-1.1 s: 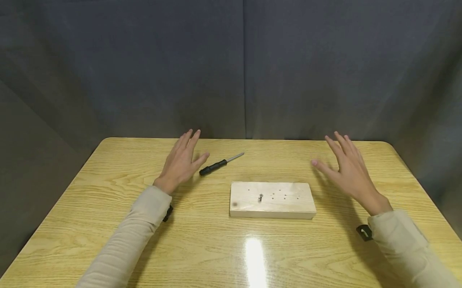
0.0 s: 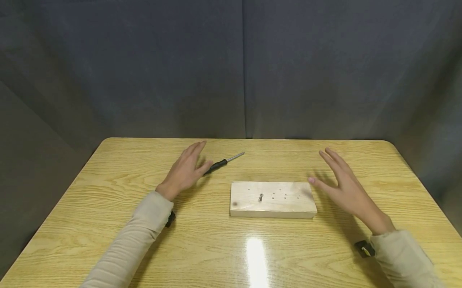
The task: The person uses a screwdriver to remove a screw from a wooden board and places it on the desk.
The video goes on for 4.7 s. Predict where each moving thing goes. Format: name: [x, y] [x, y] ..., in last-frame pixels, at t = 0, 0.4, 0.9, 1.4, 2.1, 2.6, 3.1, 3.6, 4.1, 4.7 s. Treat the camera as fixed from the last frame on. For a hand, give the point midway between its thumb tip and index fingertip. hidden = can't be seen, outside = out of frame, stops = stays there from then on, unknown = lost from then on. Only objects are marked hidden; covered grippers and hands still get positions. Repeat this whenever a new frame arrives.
right hand: [311, 162] [310, 167] [307, 175] [303, 184] [300, 192] stops

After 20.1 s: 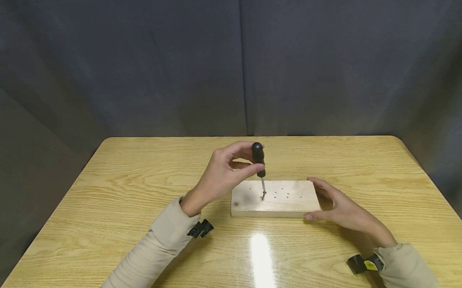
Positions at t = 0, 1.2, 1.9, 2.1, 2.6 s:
black-handled screwdriver: [261, 168] [243, 156] [238, 153] [236, 153] [233, 154]
left hand: [262, 158] [241, 154] [232, 153] [230, 154] [223, 154]
right hand: [304, 192] [304, 191] [304, 185] [302, 183] [292, 180]

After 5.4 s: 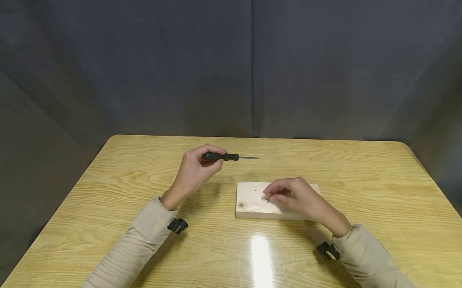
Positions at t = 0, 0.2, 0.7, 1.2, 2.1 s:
small dark metal screw: [269, 198] [269, 198] [269, 197] [269, 196] [288, 185]
right hand: [267, 194] [267, 194] [265, 197] [267, 195] [286, 185]

